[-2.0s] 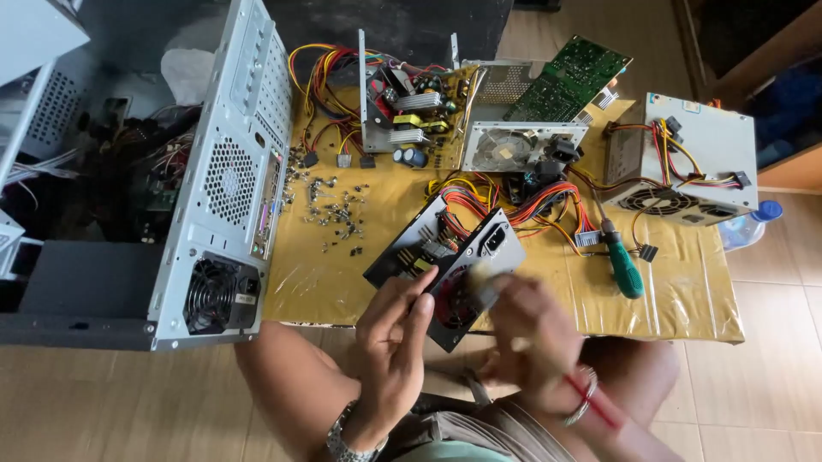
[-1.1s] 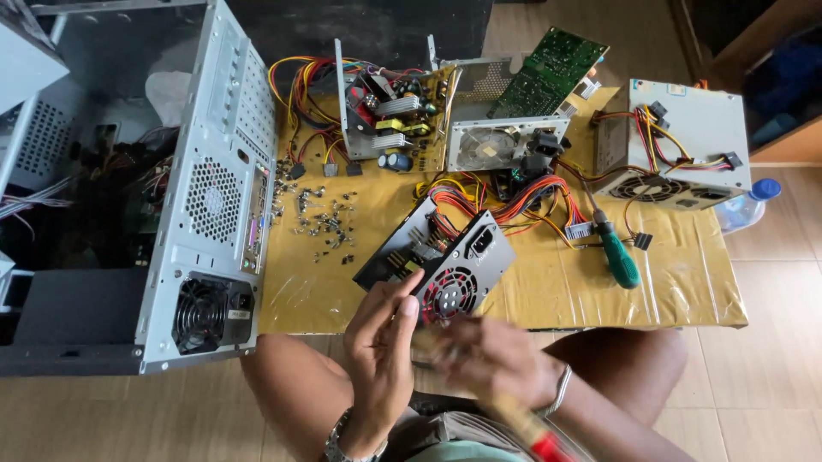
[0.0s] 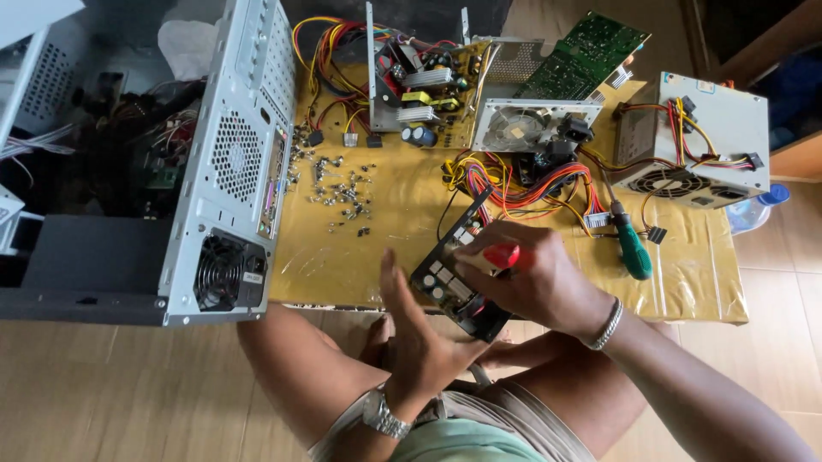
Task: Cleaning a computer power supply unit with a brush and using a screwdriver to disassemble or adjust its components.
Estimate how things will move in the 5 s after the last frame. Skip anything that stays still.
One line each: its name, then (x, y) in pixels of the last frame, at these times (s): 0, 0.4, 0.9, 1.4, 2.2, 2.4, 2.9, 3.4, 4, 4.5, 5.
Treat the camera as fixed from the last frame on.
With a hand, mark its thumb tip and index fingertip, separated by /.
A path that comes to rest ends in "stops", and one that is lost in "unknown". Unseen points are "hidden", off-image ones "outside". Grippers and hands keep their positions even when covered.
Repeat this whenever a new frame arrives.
wooden paintbrush with red tip: (483, 262) (480, 256) (527, 225) (545, 224) (566, 214) (566, 209) (534, 229) (541, 232) (535, 230) (556, 235) (573, 216)
left hand: (502, 340)/(398, 270) (505, 326)/(411, 270) (493, 333)/(439, 273) (468, 324)/(460, 272) (441, 314)/(448, 261) (439, 320)/(447, 262) (446, 320)/(447, 264) (439, 314)/(445, 262) (425, 320)/(442, 263) (419, 300)/(443, 264) (429, 315)/(448, 268)
right hand: (458, 266)/(464, 251) (453, 259)/(460, 253) (496, 244)/(502, 228) (526, 228)/(536, 230) (542, 212)/(548, 202) (538, 206)/(549, 201) (518, 245)/(512, 239) (525, 234)/(555, 241) (510, 229)/(507, 228) (530, 242)/(541, 242) (550, 214)/(557, 217)

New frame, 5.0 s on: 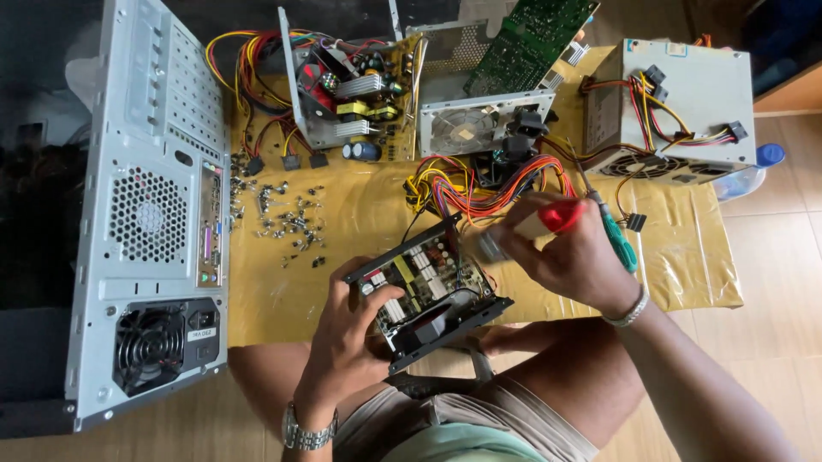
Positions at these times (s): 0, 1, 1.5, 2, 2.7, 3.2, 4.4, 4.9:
black open power supply unit: (426, 293) (423, 294) (457, 275) (471, 287) (474, 291) (472, 286) (491, 280) (497, 274)
wooden paintbrush with red tip: (524, 230) (561, 253) (594, 364) (499, 323) (469, 303) (471, 309) (527, 402) (521, 387)
left hand: (393, 343)/(401, 296) (382, 364)/(383, 284) (466, 330)/(425, 297) (470, 343)/(447, 310) (467, 346)/(435, 290) (471, 342)/(433, 296) (488, 341)/(456, 314) (458, 311)/(469, 302)
right hand: (498, 229)/(507, 232) (520, 243)/(528, 242) (555, 320)/(572, 323) (474, 295)/(491, 305) (443, 313)/(440, 301) (460, 309)/(466, 303) (501, 393)/(529, 395) (508, 376)/(517, 387)

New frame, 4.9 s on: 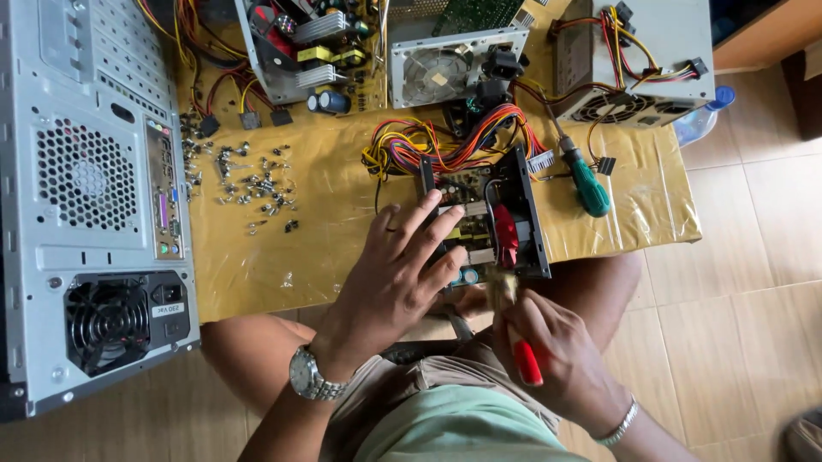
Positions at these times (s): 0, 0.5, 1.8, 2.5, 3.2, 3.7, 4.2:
black open power supply unit: (484, 222) (486, 219) (465, 230) (459, 229) (450, 235) (406, 254) (398, 240)
wooden paintbrush with red tip: (514, 331) (495, 357) (635, 276) (525, 168) stops
left hand: (447, 264)/(458, 252) (452, 263)/(454, 253) (426, 265)/(426, 254) (428, 281)/(403, 224) (421, 282)/(395, 224) (406, 292)/(303, 242) (378, 275)/(318, 197)
right hand: (499, 324)/(510, 332) (474, 351)/(487, 365) (611, 270)/(632, 267) (510, 283)/(517, 241) (487, 303)/(502, 258) (470, 323)/(461, 315) (484, 256)/(501, 235)

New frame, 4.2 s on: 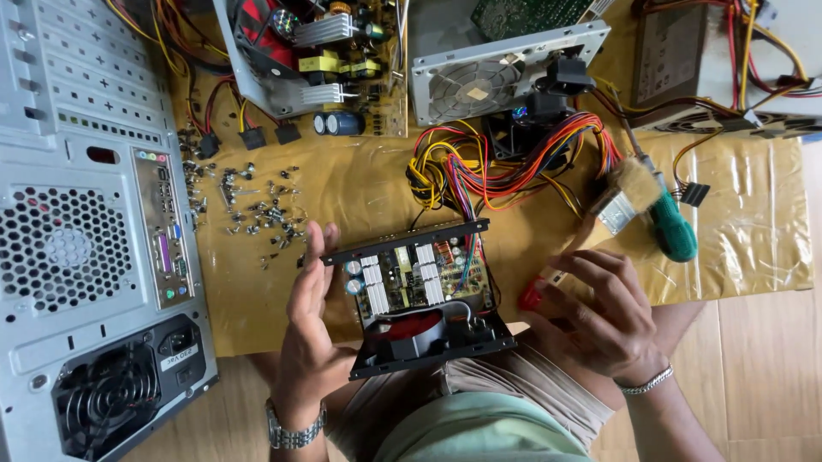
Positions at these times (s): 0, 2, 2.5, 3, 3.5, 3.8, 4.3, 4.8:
black open power supply unit: (417, 298) (429, 285) stops
green-handled screwdriver: (660, 199) (661, 193) (652, 187) (716, 251) (779, 291) (805, 333) (725, 450) outside
small silver screw: hidden hidden hidden hidden hidden hidden (454, 412) (467, 447)
right hand: (521, 312)/(543, 291) (674, 222)/(706, 213) (658, 219)/(701, 209) (783, 290)/(766, 250) outside outside outside outside

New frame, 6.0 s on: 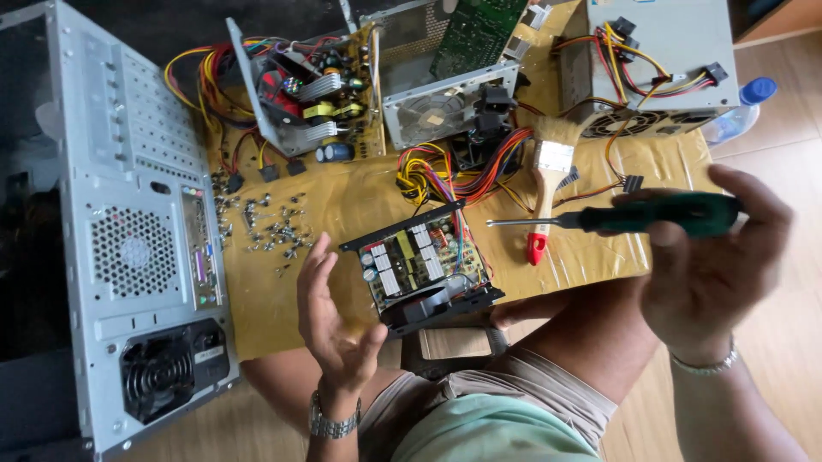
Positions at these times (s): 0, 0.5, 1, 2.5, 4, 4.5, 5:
green-handled screwdriver: (591, 219) (527, 196) (508, 176) (493, 186) (491, 201) hidden hidden
small silver screw: (491, 223) (477, 203) hidden hidden hidden hidden hidden
left hand: (380, 332)/(332, 257) (422, 330)/(344, 247) (422, 330)/(346, 248) (430, 326)/(373, 264) (429, 322)/(373, 261) (433, 318)/(380, 261) (437, 319)/(381, 261)
right hand: (663, 228)/(711, 188) (543, 206)/(574, 157) (506, 198)/(513, 122) (469, 222)/(463, 161) (489, 216)/(441, 173) (454, 212)/(456, 173) (499, 154)/(480, 163)

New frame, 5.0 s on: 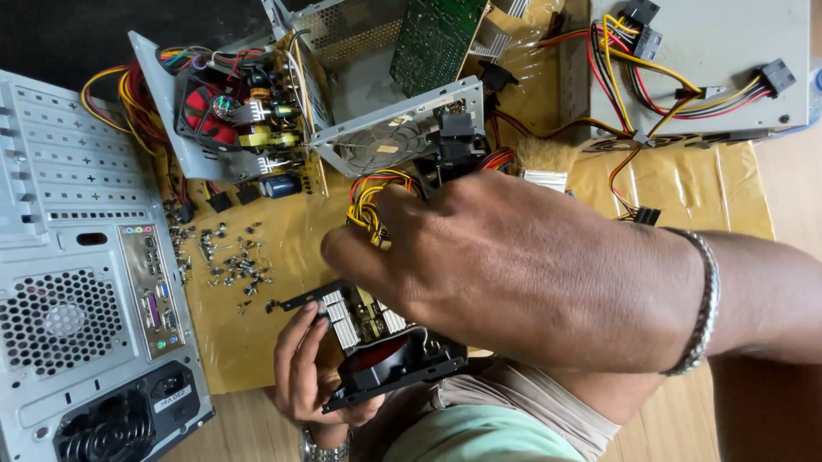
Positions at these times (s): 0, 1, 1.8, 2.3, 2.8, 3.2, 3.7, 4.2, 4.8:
black open power supply unit: (375, 336) (374, 328) (371, 310) stops
green-handled screwdriver: hidden hidden (459, 245) (700, 286) (608, 326) (715, 405) (563, 457) (555, 442) (605, 372)
small silver screw: hidden hidden hidden hidden hidden (219, 405) outside outside (457, 333)
left hand: (374, 399)/(320, 321) (389, 384)/(317, 318) (383, 378)/(275, 343) (218, 331)/(191, 324) (208, 323)/(209, 329) (228, 414)/(212, 405) outside outside (358, 421)/(276, 354)
right hand: (413, 245)/(384, 262) (415, 293)/(397, 307) (523, 260)/(534, 181) (728, 240)/(701, 240) (649, 316)/(665, 318) outside/(821, 418) outside/(697, 453) outside/(653, 398) (706, 418)/(721, 374)

